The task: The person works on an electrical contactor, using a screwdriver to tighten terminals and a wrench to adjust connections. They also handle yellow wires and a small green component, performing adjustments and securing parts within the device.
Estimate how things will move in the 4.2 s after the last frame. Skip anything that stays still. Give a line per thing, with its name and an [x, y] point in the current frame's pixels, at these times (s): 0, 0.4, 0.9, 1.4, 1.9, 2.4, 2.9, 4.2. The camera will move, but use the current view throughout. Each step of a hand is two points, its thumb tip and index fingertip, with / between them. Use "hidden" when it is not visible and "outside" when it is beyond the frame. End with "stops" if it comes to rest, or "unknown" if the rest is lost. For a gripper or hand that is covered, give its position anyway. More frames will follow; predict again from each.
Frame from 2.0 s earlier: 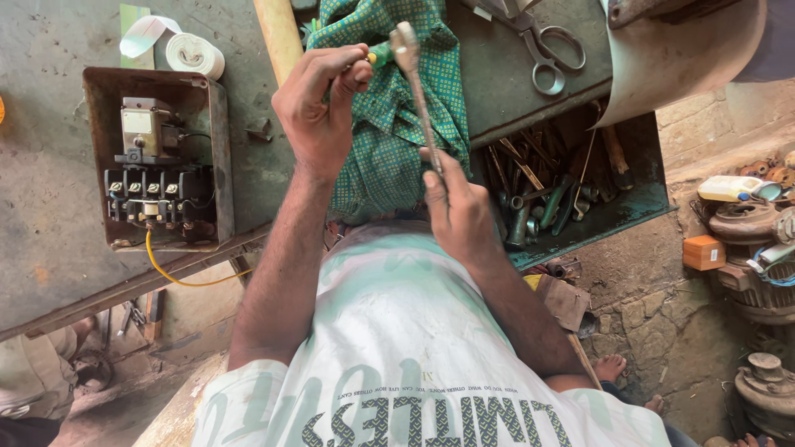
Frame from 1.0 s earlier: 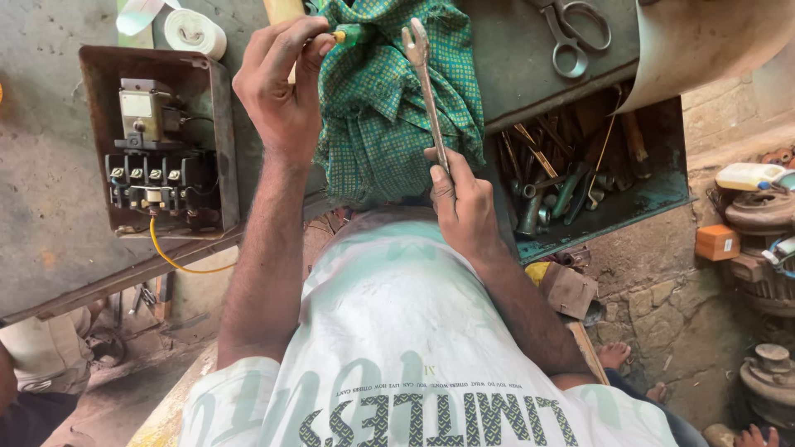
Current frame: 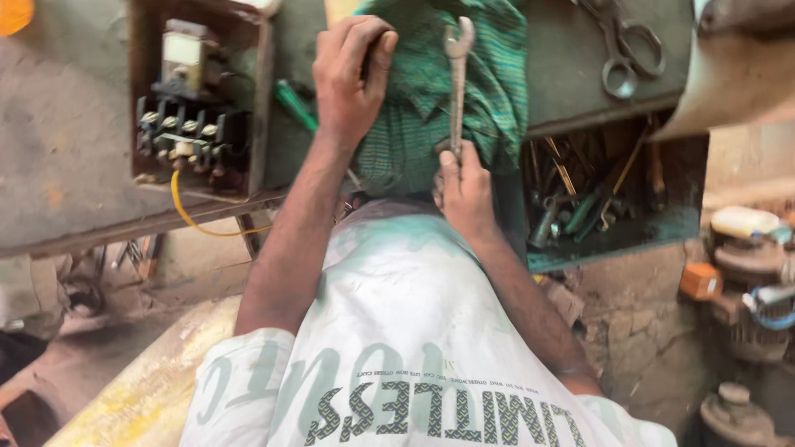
steel open-end wrench: [457, 97] [490, 92] [524, 80] [498, 115] [452, 118] [688, 315] [428, 128] [537, 67]
green-handled screwdriver: [311, 124] [311, 124] [370, 100] [422, 78] [435, 56] [460, 42] [348, 102] [319, 221]
left hand: [391, 33]/[383, 27] [325, 157]/[339, 133] [342, 89]/[357, 76] [385, 59]/[376, 33] [413, 54]/[419, 35] [426, 37]/[434, 16] [337, 58]/[334, 39] [399, 86]/[384, 79]
right hand: [441, 155]/[436, 157] [470, 154]/[459, 150] [497, 156]/[482, 148] [483, 184]/[473, 170] [454, 184]/[447, 167] [543, 248]/[535, 216] [430, 173]/[427, 170] [490, 122]/[487, 109]

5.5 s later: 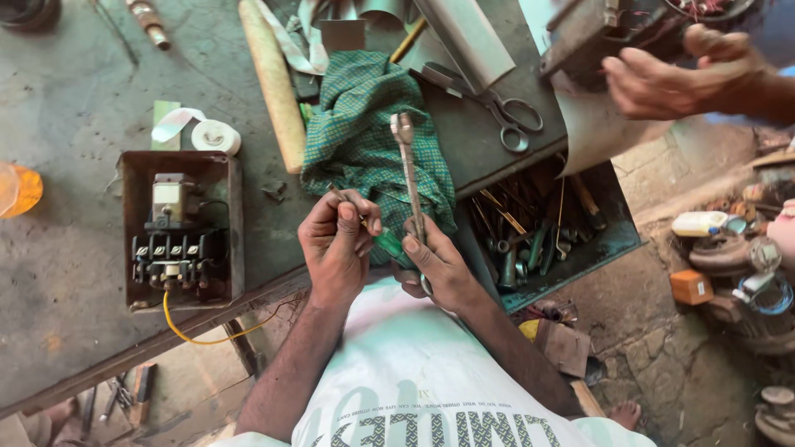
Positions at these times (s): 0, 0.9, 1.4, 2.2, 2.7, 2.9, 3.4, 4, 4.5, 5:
steel open-end wrench: [412, 199] [421, 200] [579, 279] [647, 312] [622, 280] [591, 249] [555, 228] [534, 222] [529, 225] [524, 197]
green-handled screwdriver: [383, 237] [384, 244] [537, 267] [597, 291] [540, 277] [512, 265] [489, 254] [475, 252] [472, 251] [444, 236]
green-handled pliers: [543, 242] [543, 242] [543, 242] [517, 256] [441, 199] [428, 233] [425, 256] [416, 247] [422, 253] [393, 241]
left hand: [347, 207]/[363, 210] [353, 205]/[366, 217] [550, 203]/[546, 202] [517, 259]/[514, 261] [412, 255]/[437, 232] [393, 291]/[426, 265] [388, 307]/[401, 284] [372, 305]/[389, 291] [408, 299]/[410, 247] [387, 297]/[394, 250]
right hand: [411, 240]/[405, 238] [404, 260]/[404, 249] [539, 285]/[545, 277] [597, 307]/[616, 293] [548, 303]/[563, 300] [523, 294]/[542, 290] [508, 281]/[529, 277] [495, 282]/[514, 271] [492, 283]/[516, 270] [489, 245]/[503, 239]

